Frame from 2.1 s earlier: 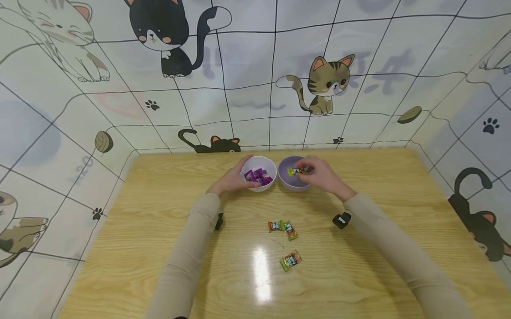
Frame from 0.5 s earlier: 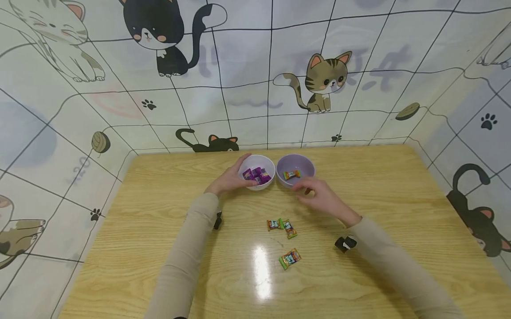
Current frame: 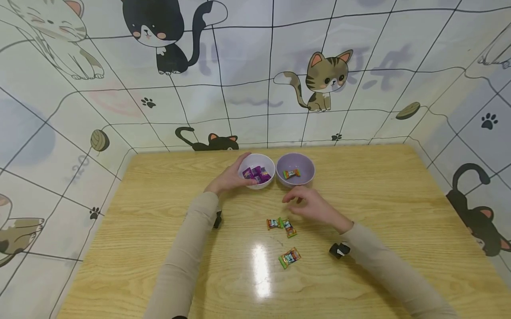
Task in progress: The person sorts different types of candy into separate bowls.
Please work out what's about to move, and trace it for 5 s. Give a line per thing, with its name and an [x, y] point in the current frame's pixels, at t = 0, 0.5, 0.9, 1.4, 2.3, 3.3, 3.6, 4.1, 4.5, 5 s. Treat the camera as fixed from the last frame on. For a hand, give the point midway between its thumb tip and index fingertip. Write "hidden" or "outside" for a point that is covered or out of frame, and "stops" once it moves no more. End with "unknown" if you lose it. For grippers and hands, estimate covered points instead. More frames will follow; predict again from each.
green and orange wrapped candy: [274, 223] [274, 223] [274, 223] [276, 221] [282, 216] [310, 203] [315, 191] [307, 175] [294, 177] [294, 177]
right hand: [289, 205] [282, 215] [277, 221] [275, 224] [281, 219] [309, 207] [313, 195] [308, 178] [304, 173] [306, 181]

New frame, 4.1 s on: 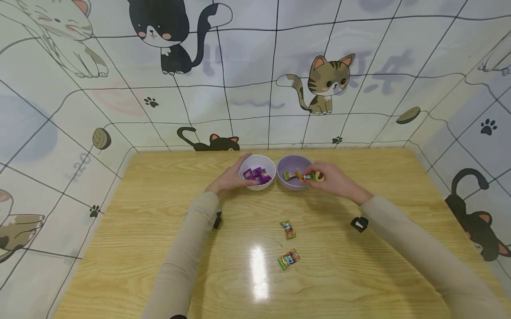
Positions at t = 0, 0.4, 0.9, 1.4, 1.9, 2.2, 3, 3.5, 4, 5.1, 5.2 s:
green and orange wrapped candy: [308, 176] [294, 179] stops
green and orange wrapped candy: [287, 229] [287, 229] [287, 229] [287, 229] [287, 229] [287, 229] [287, 228] [287, 228] [287, 226] [298, 195] [300, 192]
right hand: [309, 179] [305, 175] [307, 182] [297, 196] [293, 209] [291, 215] [288, 228] [288, 230] [288, 229] [299, 197] [300, 194]

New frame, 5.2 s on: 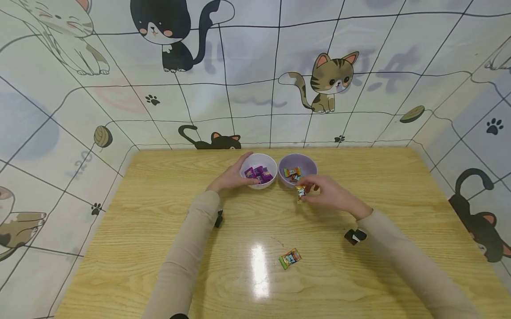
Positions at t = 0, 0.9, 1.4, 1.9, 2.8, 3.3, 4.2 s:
green and orange wrapped candy: [302, 191] [301, 173] stops
green and red wrapped candy: [291, 258] [291, 258] [291, 258] [291, 258] [291, 258] [290, 258] [286, 248]
right hand: [302, 193] [302, 171] [308, 181] [300, 205] [292, 241] [292, 256] [292, 247]

